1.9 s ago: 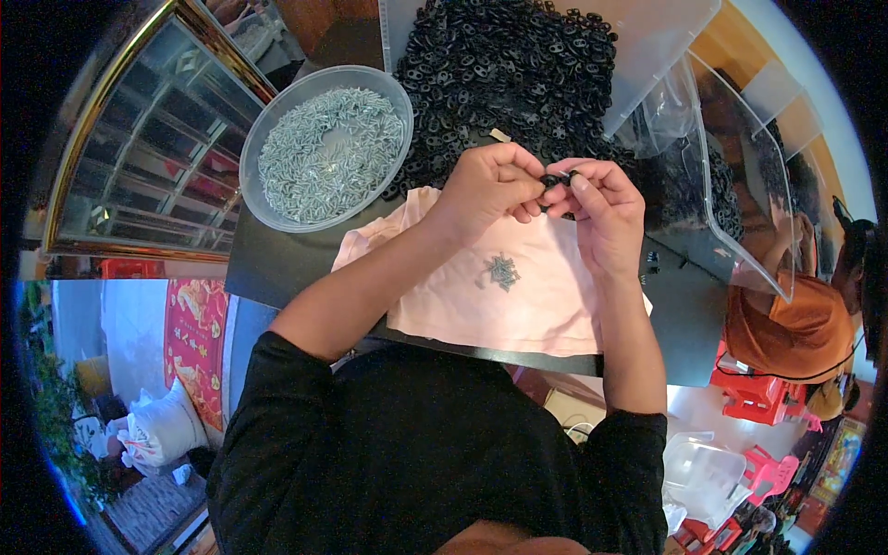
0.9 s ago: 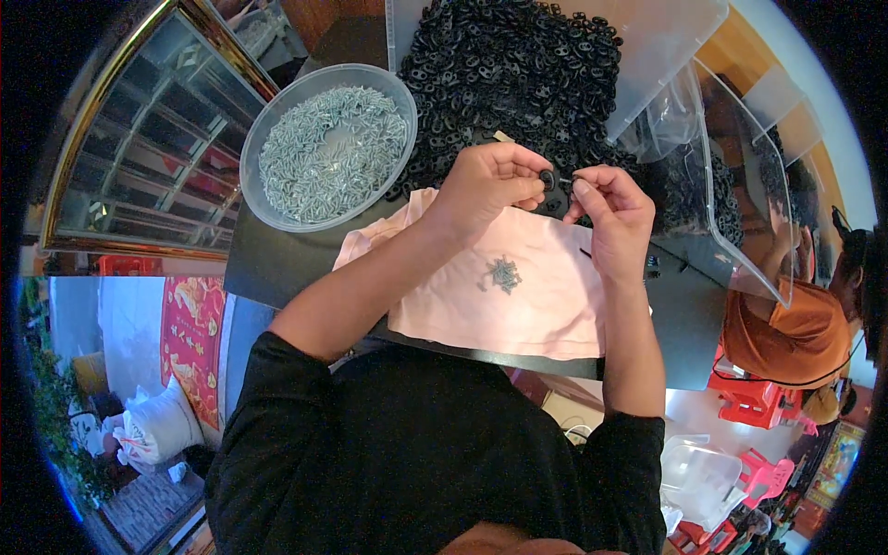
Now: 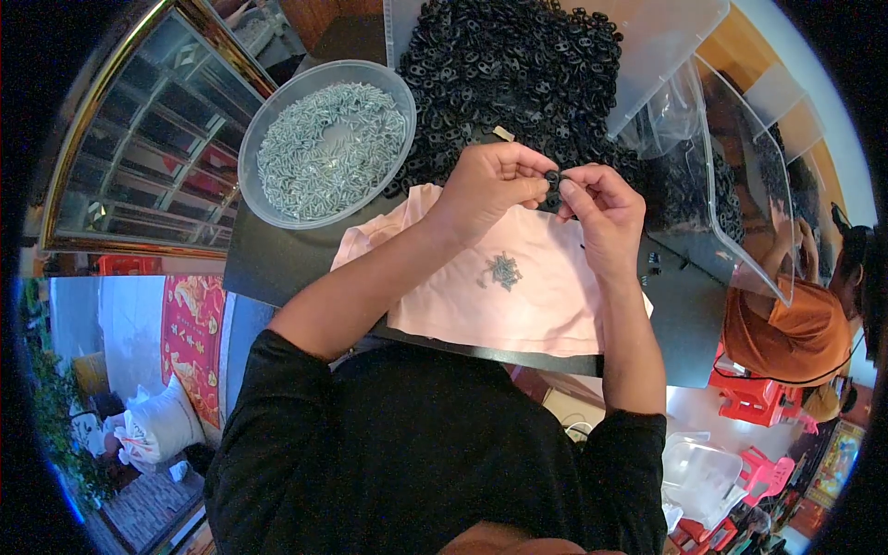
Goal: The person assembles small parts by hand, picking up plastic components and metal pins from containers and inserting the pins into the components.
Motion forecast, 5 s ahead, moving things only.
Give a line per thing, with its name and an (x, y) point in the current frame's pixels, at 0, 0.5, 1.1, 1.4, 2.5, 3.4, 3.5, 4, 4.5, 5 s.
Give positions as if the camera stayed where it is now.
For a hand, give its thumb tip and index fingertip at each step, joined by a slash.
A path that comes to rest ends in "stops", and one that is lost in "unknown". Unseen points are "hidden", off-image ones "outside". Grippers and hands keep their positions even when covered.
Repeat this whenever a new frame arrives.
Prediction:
black plastic buckle frame: (552, 180) (547, 175) (543, 196) (541, 200) hidden hidden hidden hidden hidden hidden
small black plastic component: (562, 180) (553, 179) (547, 197) (546, 201) hidden hidden hidden hidden hidden hidden
left hand: (544, 185)/(551, 171) (540, 183)/(550, 165) (535, 197)/(541, 161) (533, 202)/(541, 174) (530, 176)/(527, 177) (532, 175)/(536, 173) (537, 180)/(538, 181) (535, 170)/(529, 173) (497, 248)/(497, 244) (515, 185)/(514, 193)
right hand: (567, 185)/(565, 178) (559, 185)/(559, 176) (546, 209)/(539, 183) (542, 209)/(539, 187) (703, 170)/(709, 156) (558, 178)/(556, 176) (548, 187)/(547, 184) (550, 184)/(559, 187) (553, 179)/(554, 170) (547, 186)/(544, 185)

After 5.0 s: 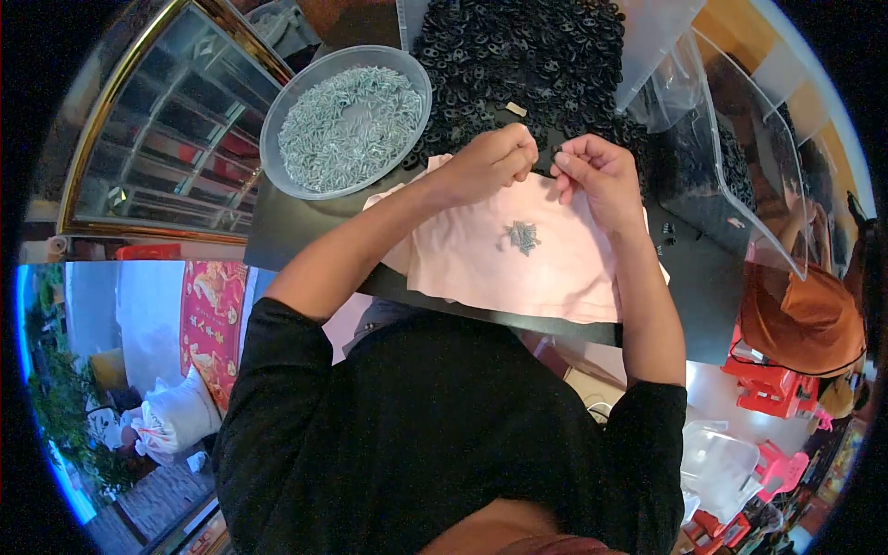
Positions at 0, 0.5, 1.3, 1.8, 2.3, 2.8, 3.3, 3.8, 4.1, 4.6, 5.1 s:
small black plastic component: (555, 157) (550, 162) (590, 133) (604, 128) (604, 127) (603, 130) (576, 138) (579, 143) (578, 143) (572, 145) (567, 148)
small metal pin: hidden (543, 166) (581, 132) (597, 126) (597, 123) (594, 127) (565, 136) (570, 143) (568, 144) (564, 147) hidden
left hand: (530, 155)/(530, 163) (536, 160)/(533, 162) (514, 111)/(516, 108) (549, 67)/(547, 64) (573, 66)/(563, 52) (563, 97)/(564, 94) (546, 144)/(547, 133) (547, 148)/(552, 138) (545, 145)/(551, 137) (549, 150)/(550, 138) (552, 154)/(552, 140)
right hand: (561, 155)/(558, 154) (551, 161)/(554, 170) (594, 136)/(594, 132) (608, 131)/(608, 129) (607, 132)/(609, 128) (606, 132)/(606, 130) (581, 141)/(576, 137) (586, 145)/(582, 142) (581, 146)/(580, 141) (576, 149)/(578, 143) (570, 151)/(571, 152)

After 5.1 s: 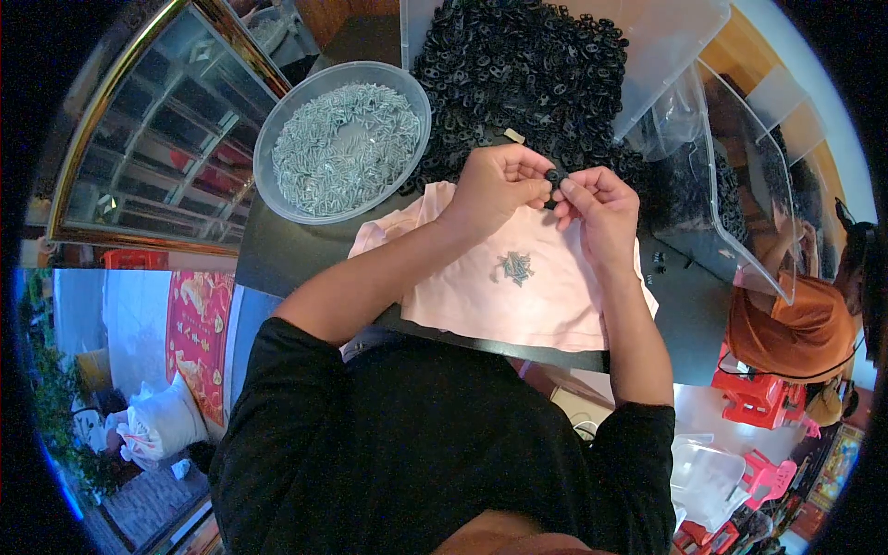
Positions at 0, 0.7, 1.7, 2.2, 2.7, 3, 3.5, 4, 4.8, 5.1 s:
small black plastic component: (563, 178) (557, 182) (551, 187) (769, 176) hidden hidden hidden hidden hidden hidden
black plastic buckle frame: (554, 178) (553, 181) (549, 187) (768, 173) hidden hidden hidden hidden hidden hidden
small black plastic component: hidden hidden hidden hidden hidden hidden (576, 180) (574, 186) (562, 196) (559, 201)
left hand: (549, 184)/(550, 169) (546, 180)/(543, 189) (547, 179)/(545, 190) (536, 153)/(537, 160) (533, 163)/(531, 169) (545, 225)/(543, 220) (529, 247)/(523, 242) (528, 233)/(530, 230) (523, 238)/(522, 230) (533, 218)/(535, 212)
right hand: (567, 181)/(568, 182) (552, 194)/(560, 173) (548, 197)/(557, 187) (766, 187)/(780, 174) (581, 202)/(574, 188) (577, 191)/(577, 181) (580, 185)/(584, 181) (578, 188)/(571, 180) (568, 196)/(565, 191) (568, 201)/(562, 193)

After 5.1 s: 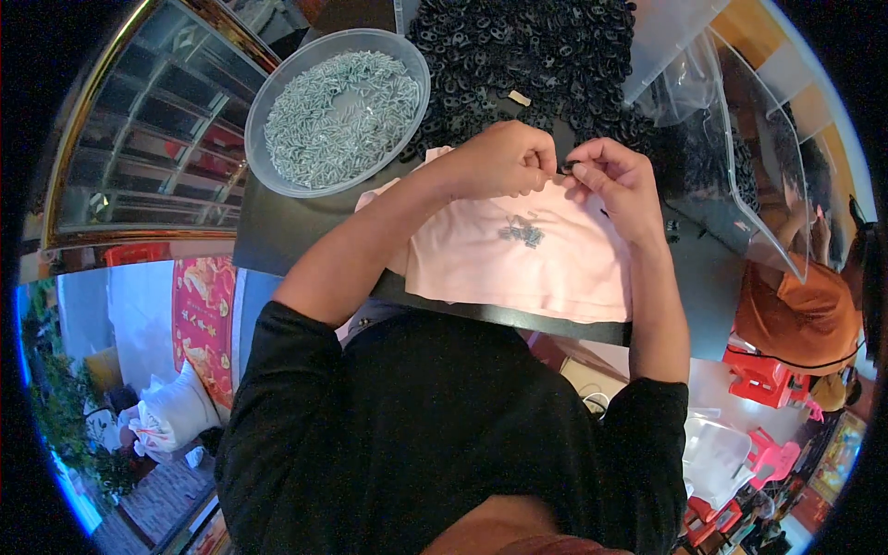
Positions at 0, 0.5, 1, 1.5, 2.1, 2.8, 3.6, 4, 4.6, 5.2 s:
small black plastic component: (568, 166) (570, 163) (567, 166) (552, 170) (570, 156) (579, 147) (581, 142) (579, 140) (584, 142) (583, 146)
small metal pin: (555, 175) (562, 167) (561, 172) (549, 173) (560, 154) (570, 144) (572, 139) (569, 138) (574, 140) (573, 146)
left hand: (541, 185)/(543, 179) (550, 168)/(549, 168) (547, 166)/(546, 167) (543, 166)/(538, 165) (537, 194)/(534, 175) (555, 283)/(591, 251) (530, 111)/(538, 95) (503, 68)/(506, 54) (543, 132)/(547, 129) (548, 147)/(555, 141)
right hand: (577, 167)/(571, 158) (574, 163)/(571, 151) (571, 166)/(571, 160) (555, 173)/(556, 170) (575, 156)/(574, 147) (579, 148)/(582, 144) (580, 144)/(583, 141) (578, 144)/(581, 139) (588, 145)/(586, 137) (585, 151)/(581, 142)

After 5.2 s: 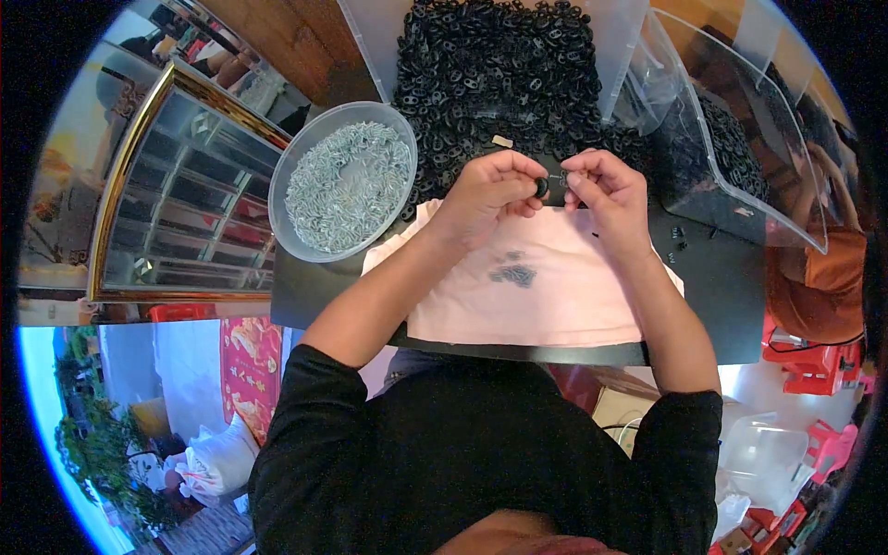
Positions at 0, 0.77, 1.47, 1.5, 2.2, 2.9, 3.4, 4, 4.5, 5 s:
right hand: (569, 179)/(563, 171) (574, 179)/(564, 171) (573, 188)/(567, 183) (571, 189)/(566, 184) (567, 189)/(566, 185) (564, 189)/(572, 188) (577, 173)/(588, 170) (573, 182)/(563, 168) stops

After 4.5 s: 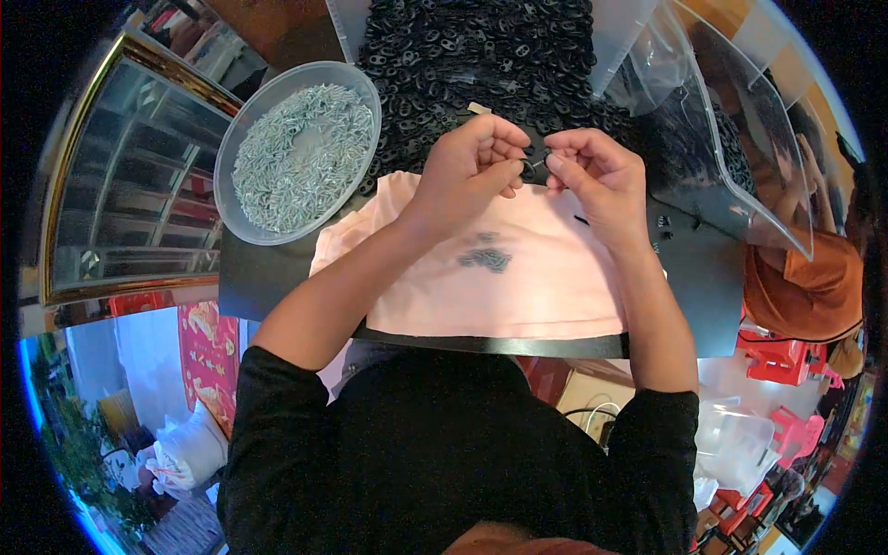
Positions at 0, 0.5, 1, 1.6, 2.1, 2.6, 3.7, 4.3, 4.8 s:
small black plastic component: (549, 154) (552, 155) (556, 154) (557, 155) (546, 159) (537, 158) (614, 128) hidden hidden
black plastic buckle frame: (527, 168) (531, 168) (536, 169) (539, 170) (538, 168) (532, 158) (611, 129) hidden hidden
left hand: (520, 163)/(522, 145) (522, 164)/(521, 146) (526, 162)/(525, 148) (527, 166)/(530, 149) (530, 166)/(530, 150) (522, 160)/(519, 139) (524, 143)/(520, 127) (494, 128)/(492, 119) (495, 131)/(493, 125)
right hand: (552, 159)/(549, 142) (555, 158)/(552, 145) (559, 157)/(558, 145) (558, 160)/(559, 148) (551, 167)/(551, 157) (534, 182)/(537, 143) (616, 143)/(621, 114) (576, 156)/(571, 141) (547, 145)/(550, 139)

